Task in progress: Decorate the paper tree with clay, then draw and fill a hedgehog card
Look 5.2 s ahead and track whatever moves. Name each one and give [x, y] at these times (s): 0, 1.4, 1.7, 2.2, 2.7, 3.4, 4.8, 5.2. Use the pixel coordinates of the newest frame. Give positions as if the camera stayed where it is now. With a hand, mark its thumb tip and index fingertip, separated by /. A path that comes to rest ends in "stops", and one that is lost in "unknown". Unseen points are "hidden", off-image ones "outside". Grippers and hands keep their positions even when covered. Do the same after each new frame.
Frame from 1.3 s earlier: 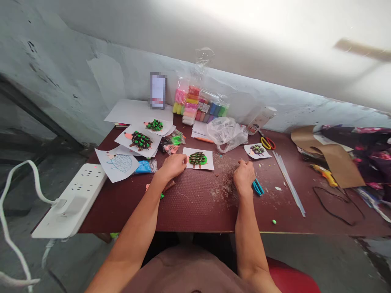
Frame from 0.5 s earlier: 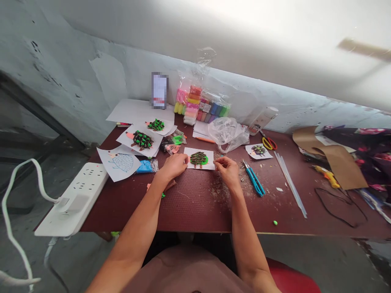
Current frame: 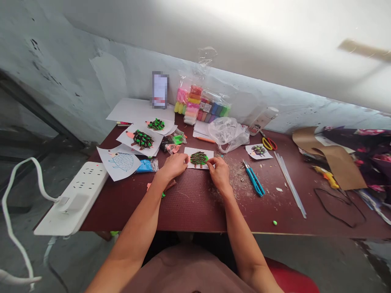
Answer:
short brown twig piece: hidden hidden hidden [228, 162] [208, 155] [206, 155] hidden hidden
short brown twig piece: hidden hidden hidden hidden hidden hidden [232, 167] [214, 159]
right hand: [208, 163]/[206, 164] [240, 168]/[238, 167] [240, 167]/[239, 167] [230, 162]/[226, 160] [210, 157]/[208, 157] [210, 157]/[206, 158] [235, 169]/[230, 167] [216, 160]/[213, 160]

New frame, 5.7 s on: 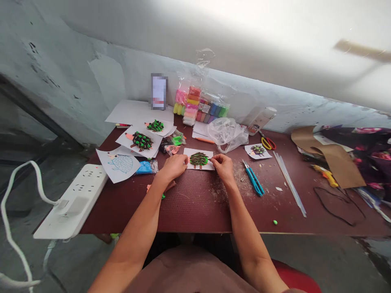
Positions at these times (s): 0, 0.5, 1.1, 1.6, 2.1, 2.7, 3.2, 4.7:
right hand: [211, 159]/[210, 160] [211, 158]/[208, 159] [210, 159]/[208, 159] [210, 160]/[207, 160] [219, 161]/[216, 161] [242, 174]/[239, 173] [242, 179]/[239, 179] [221, 165]/[219, 166]

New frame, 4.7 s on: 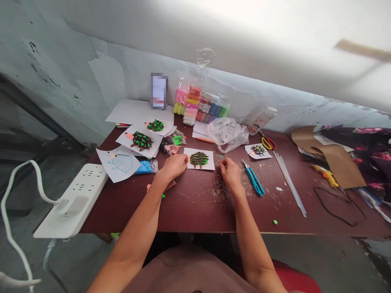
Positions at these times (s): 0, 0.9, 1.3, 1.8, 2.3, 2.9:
blue-handled cutters: [254, 179] [254, 179] [254, 179] [254, 179] [254, 179] [242, 174]
short brown twig piece: [220, 164] [209, 160] [208, 160] [207, 160] hidden hidden
right hand: [221, 164]/[219, 166] [213, 160]/[209, 160] [211, 160]/[208, 161] [209, 161]/[206, 162] [232, 167]/[231, 161] [241, 177]/[244, 169]

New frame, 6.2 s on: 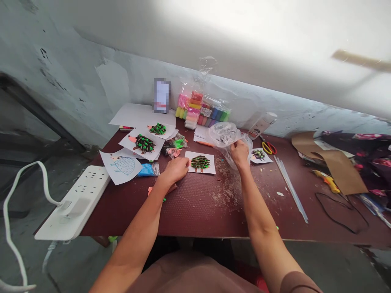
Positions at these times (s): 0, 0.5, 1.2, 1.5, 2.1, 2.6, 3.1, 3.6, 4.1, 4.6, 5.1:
translucent white plastic bag: hidden [230, 144] [230, 144] [230, 144] [230, 144] [230, 144] [230, 144] [230, 144] [235, 140] [234, 133] [236, 135]
left hand: [185, 167]/[187, 168] [185, 167]/[187, 167] [185, 168]/[187, 168] [185, 167]/[187, 167] [185, 167]/[187, 167] [185, 168]/[187, 167] [185, 168]/[187, 167] [186, 159]/[188, 159] [186, 158]/[187, 159] [183, 151]/[185, 154] [183, 153]/[185, 155]

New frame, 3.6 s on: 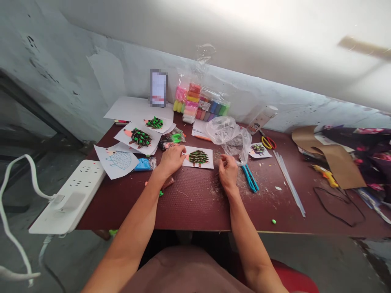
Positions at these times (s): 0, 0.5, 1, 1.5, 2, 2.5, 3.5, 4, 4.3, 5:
translucent white plastic bag: [229, 138] [234, 134] [233, 127] [233, 128] stops
left hand: [184, 154]/[185, 154] [183, 152]/[185, 154] [180, 145]/[183, 149] [181, 147]/[183, 149] [181, 147]/[183, 149] [180, 145]/[183, 144] [173, 143]/[175, 142] [170, 147]/[174, 141] [171, 147]/[173, 142] [173, 149]/[175, 147]
right hand: [221, 159]/[220, 155] [224, 140]/[222, 132] [222, 131]/[220, 128] [228, 134]/[226, 127] [223, 141]/[221, 129] [208, 152]/[202, 147] [182, 175]/[181, 178] [177, 182]/[177, 184] stops

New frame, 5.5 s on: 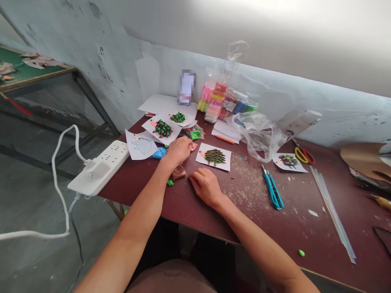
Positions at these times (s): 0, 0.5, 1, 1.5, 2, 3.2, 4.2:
left hand: [190, 145]/[193, 146] [195, 147]/[198, 149] [189, 147]/[192, 150] [191, 148]/[193, 151] [193, 154]/[198, 157] [192, 146]/[194, 148] [186, 141]/[188, 142]
right hand: [190, 176]/[189, 180] [200, 167]/[195, 161] [211, 159]/[207, 152] [207, 157]/[205, 153] [205, 156]/[205, 156] [211, 151]/[207, 146] [205, 132]/[204, 133]

